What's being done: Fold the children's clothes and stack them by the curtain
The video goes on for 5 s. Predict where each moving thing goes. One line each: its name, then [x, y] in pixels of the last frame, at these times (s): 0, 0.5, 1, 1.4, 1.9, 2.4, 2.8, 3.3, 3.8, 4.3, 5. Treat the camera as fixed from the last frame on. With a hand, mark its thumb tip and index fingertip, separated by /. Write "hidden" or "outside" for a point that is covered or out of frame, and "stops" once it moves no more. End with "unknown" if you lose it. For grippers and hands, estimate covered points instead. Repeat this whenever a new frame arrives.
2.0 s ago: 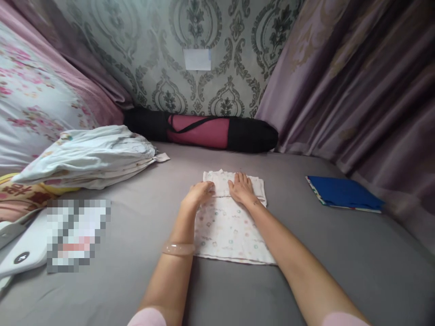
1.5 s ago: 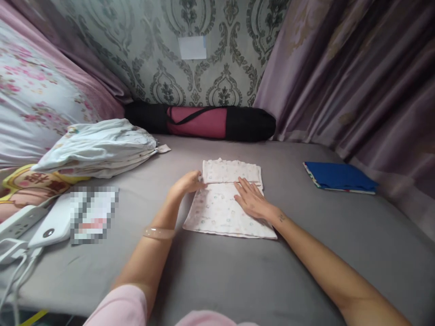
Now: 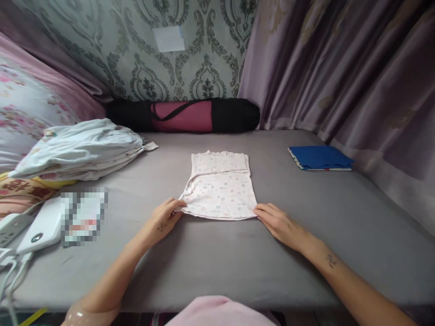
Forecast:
pale pink patterned baby garment: [220, 187] [220, 179] [222, 163] stops
left hand: [182, 211]/[187, 208] [182, 197]/[184, 197] [188, 155]/[192, 154] [192, 151]/[194, 148] [194, 153]/[193, 154] [200, 162]/[198, 157] [202, 169]/[200, 163] [197, 169]/[198, 163] [192, 168]/[195, 161] [185, 168]/[188, 159] [198, 161]/[201, 155]
right hand: [262, 218]/[250, 216] [264, 199]/[257, 198] [257, 154]/[255, 152] [248, 145]/[248, 143] [244, 151]/[247, 152] [236, 154]/[237, 148] [230, 161]/[235, 153] [218, 161]/[221, 153] [200, 158]/[204, 151] [195, 158]/[198, 151] [204, 157]/[203, 151]

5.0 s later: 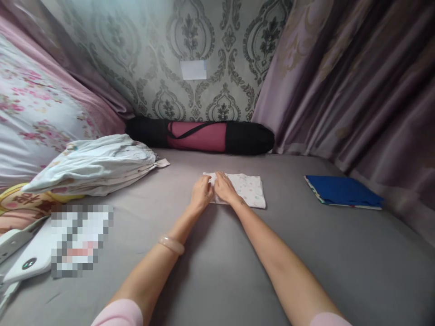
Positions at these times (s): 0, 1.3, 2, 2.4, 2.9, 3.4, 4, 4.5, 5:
pale pink patterned baby garment: [236, 189] [236, 189] [236, 189] [233, 191] [236, 203] [242, 226] [241, 223] [238, 221] [216, 226]
left hand: [209, 185]/[213, 178] [215, 185]/[210, 178] [204, 190]/[199, 195] [209, 195]/[201, 199] [207, 200]/[199, 195] [207, 225]/[205, 220] [230, 213]/[236, 204] [236, 216]/[236, 203] [210, 209]/[210, 200]
right hand: [216, 180]/[215, 173] [257, 187]/[261, 180] [266, 190]/[265, 196] [258, 196]/[259, 197] [263, 210]/[263, 210] [276, 236]/[275, 238] [270, 219]/[266, 218] [255, 204]/[257, 205] [215, 206]/[217, 202]

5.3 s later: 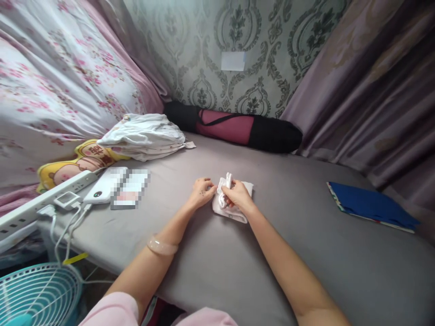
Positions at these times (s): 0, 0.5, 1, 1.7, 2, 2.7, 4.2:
pale pink patterned baby garment: [232, 200] [230, 199] [231, 200] [233, 196] [233, 196] [233, 196] [249, 195]
left hand: [215, 187]/[215, 191] [219, 189]/[215, 195] [220, 195]/[215, 193] [213, 187]/[213, 188] [212, 187]/[213, 188] [213, 188]/[214, 190] [248, 204]/[241, 193]
right hand: [221, 188]/[224, 185] [236, 183]/[230, 183] unknown

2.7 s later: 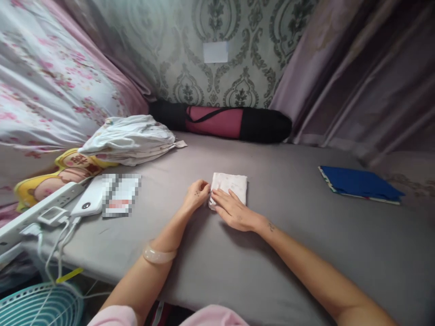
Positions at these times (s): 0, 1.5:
pale pink patterned baby garment: [229, 190] [245, 187]
left hand: [209, 185]/[210, 187] [244, 196]/[236, 187]
right hand: [217, 209]/[210, 196] [244, 186]/[244, 173]

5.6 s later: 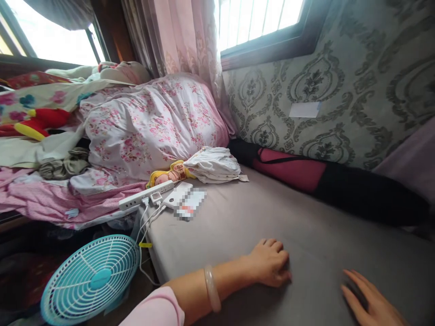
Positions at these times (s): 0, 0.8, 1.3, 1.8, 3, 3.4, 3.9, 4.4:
white baby shirt with bear print: [213, 162] [217, 161] [225, 160] [262, 170] [365, 244] [389, 280] [356, 292] [354, 294]
left hand: [294, 278]/[288, 256] [201, 161]/[197, 159] [220, 149]/[219, 149] [259, 136]/[254, 129] [348, 214]/[361, 180] [310, 222]/[322, 215] [313, 242]/[304, 245] [309, 263]/[311, 253]
right hand: [336, 284]/[332, 271] [293, 279]/[291, 262] [293, 280]/[292, 262] [294, 281]/[292, 263] [366, 281]/[371, 258] outside [413, 306]/[401, 295] [420, 297]/[407, 299]

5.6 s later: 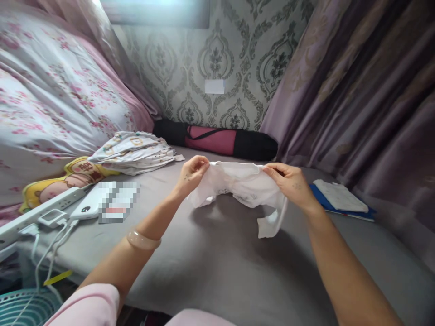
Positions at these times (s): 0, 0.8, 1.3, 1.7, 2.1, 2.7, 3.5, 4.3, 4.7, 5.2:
white baby shirt with bear print: [237, 184] [243, 160] [255, 163] [255, 160] [252, 165] [261, 168] [234, 232] [233, 210] [233, 204] [233, 204]
left hand: [210, 165]/[208, 166] [221, 139]/[220, 140] [228, 124]/[226, 128] [233, 132]/[230, 135] [226, 129]/[226, 132] [220, 127]/[219, 125] [215, 179]/[214, 182] [219, 173]/[216, 175] [221, 170]/[218, 170] [231, 181]/[227, 174]
right hand: [265, 168]/[261, 169] [271, 159]/[271, 160] [282, 135]/[277, 136] [277, 137]/[271, 140] [285, 136]/[279, 138] [302, 135]/[296, 130] [260, 185]/[258, 189] [251, 180]/[252, 183] [251, 176]/[252, 179] [238, 182]/[241, 176]

